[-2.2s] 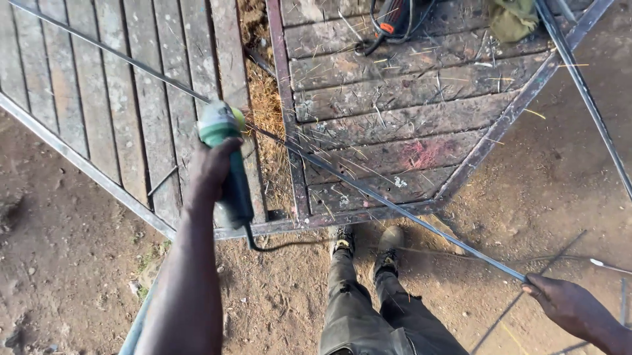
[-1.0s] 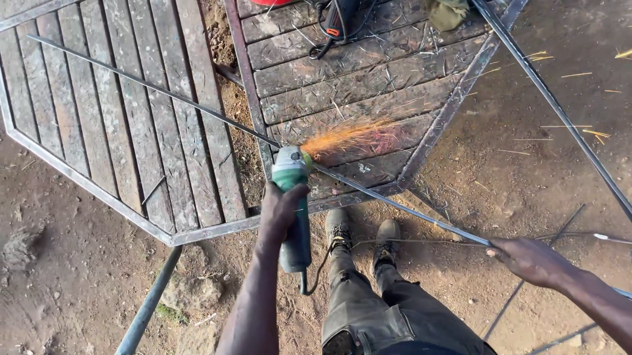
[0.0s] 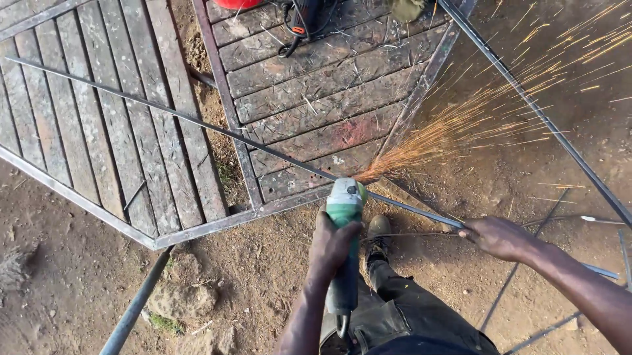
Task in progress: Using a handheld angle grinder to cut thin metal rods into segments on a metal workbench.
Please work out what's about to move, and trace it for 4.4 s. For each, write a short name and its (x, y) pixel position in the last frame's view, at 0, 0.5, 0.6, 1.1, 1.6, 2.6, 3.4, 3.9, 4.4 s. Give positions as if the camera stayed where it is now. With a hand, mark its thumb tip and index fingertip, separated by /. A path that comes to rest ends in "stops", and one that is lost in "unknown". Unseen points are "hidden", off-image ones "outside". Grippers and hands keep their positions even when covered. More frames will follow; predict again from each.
green angle grinder with yellow-green disc: (344, 244) (359, 271) (343, 269) (285, 274) (257, 269) (230, 191) (270, 218) (223, 268) (208, 277)
long thin metal rod: (316, 172) (294, 151) (293, 150) (259, 143) (219, 139) (244, 147) (244, 133) (225, 129) (232, 132)
left hand: (359, 226)/(338, 215) (382, 259)/(356, 250) (364, 257)/(333, 223) (298, 262)/(284, 255) (265, 254)/(255, 254) (244, 161)/(231, 172) (282, 195)/(263, 201) (231, 252)/(219, 251) (220, 275)/(207, 275)
right hand: (471, 237)/(462, 232) (470, 223)/(459, 206) (470, 225)/(460, 213) (420, 216)/(416, 205) (349, 173)/(347, 152) (398, 218)/(387, 207) (405, 215)/(395, 208) (477, 206)/(479, 192) (286, 143)/(261, 154)

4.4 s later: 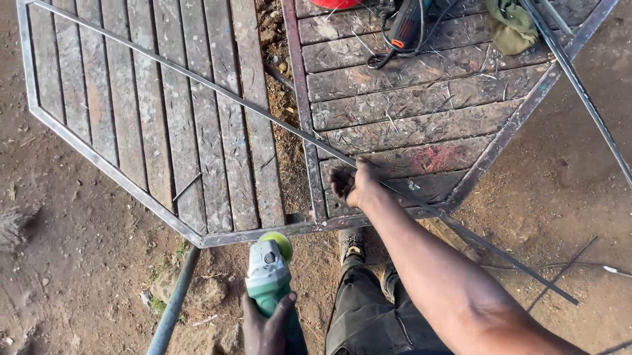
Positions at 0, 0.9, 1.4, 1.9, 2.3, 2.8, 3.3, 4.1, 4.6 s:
green angle grinder with yellow-green disc: (274, 294) (262, 269) (289, 275) (309, 271) (322, 288) (339, 202) (349, 195) (423, 257) (459, 304)
long thin metal rod: (316, 142) hidden hidden hidden (527, 241) (497, 256) (500, 257) (520, 273) (546, 267)
left hand: (292, 295)/(268, 290) (281, 276)/(254, 276) (309, 282)/(276, 262) (331, 278)/(298, 266) (344, 275)/(316, 263) (361, 188)/(336, 181) (371, 181)/(349, 179) (448, 241)/(414, 231) (493, 297)/(444, 271)

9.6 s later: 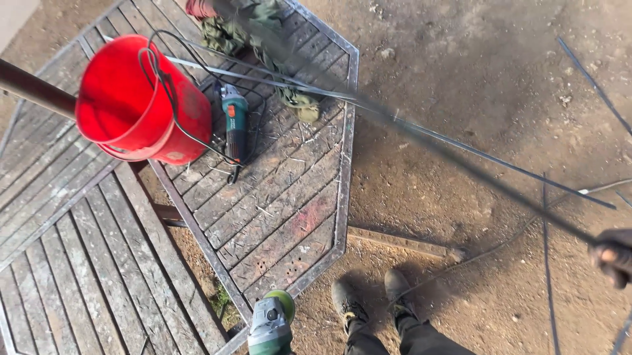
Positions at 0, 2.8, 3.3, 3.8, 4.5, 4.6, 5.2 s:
green angle grinder with yellow-green disc: hidden (290, 294) (317, 301) (324, 304) (328, 303) (328, 303) (333, 302)
long thin metal rod: hidden hidden hidden (423, 269) (386, 264) (384, 265) (364, 261)

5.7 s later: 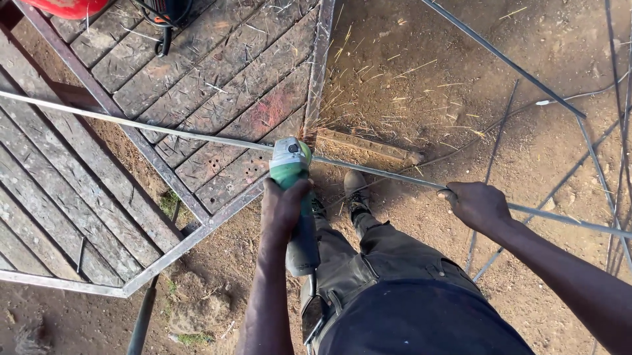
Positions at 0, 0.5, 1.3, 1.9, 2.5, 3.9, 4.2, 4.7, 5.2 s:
green angle grinder with yellow-green disc: (295, 204) (298, 206) (303, 209) (246, 245) (220, 252) (280, 201) (301, 211) (318, 215) (337, 217)
long thin metal rod: (321, 160) (313, 158) (298, 155) (244, 145) (176, 128) (214, 139) (207, 139) (195, 134) (192, 128)
left hand: (314, 181)/(284, 184) (319, 184)/(288, 186) (326, 187)/(296, 188) (254, 223)/(242, 218) (223, 228)/(214, 226) (290, 176)/(274, 180) (323, 185)/(300, 186) (340, 191)/(312, 193) (355, 195)/(324, 191)
right hand: (444, 191)/(445, 191) (428, 190)/(429, 189) (387, 181)/(389, 184) (340, 166)/(345, 170) (438, 175)/(444, 145) (460, 186)/(458, 188) (449, 183)/(447, 183) (426, 182)/(424, 177) (409, 181)/(409, 178)

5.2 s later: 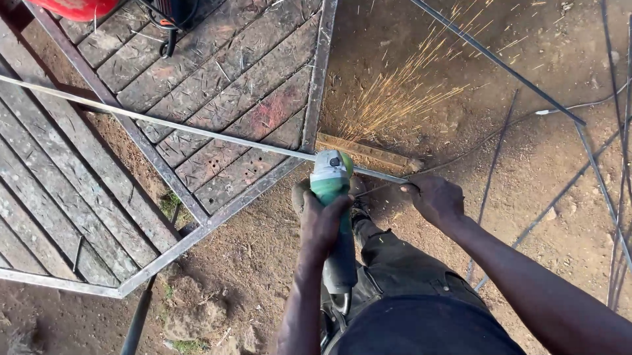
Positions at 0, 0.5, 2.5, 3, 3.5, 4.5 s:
green angle grinder with yellow-green disc: (334, 219) (222, 178) (167, 269) (175, 263) (198, 275) (192, 212)
long thin metal rod: (193, 130) (176, 126) (378, 79) hidden hidden (388, 189)
left hand: (352, 196)/(321, 193) (235, 149)/(221, 158) (176, 253)/(167, 252) (183, 246)/(173, 243) (204, 254)/(189, 245) (195, 189)/(186, 194)
right hand: (407, 185)/(407, 183) (416, 185)/(413, 183) (521, 59)/(510, 65) unknown

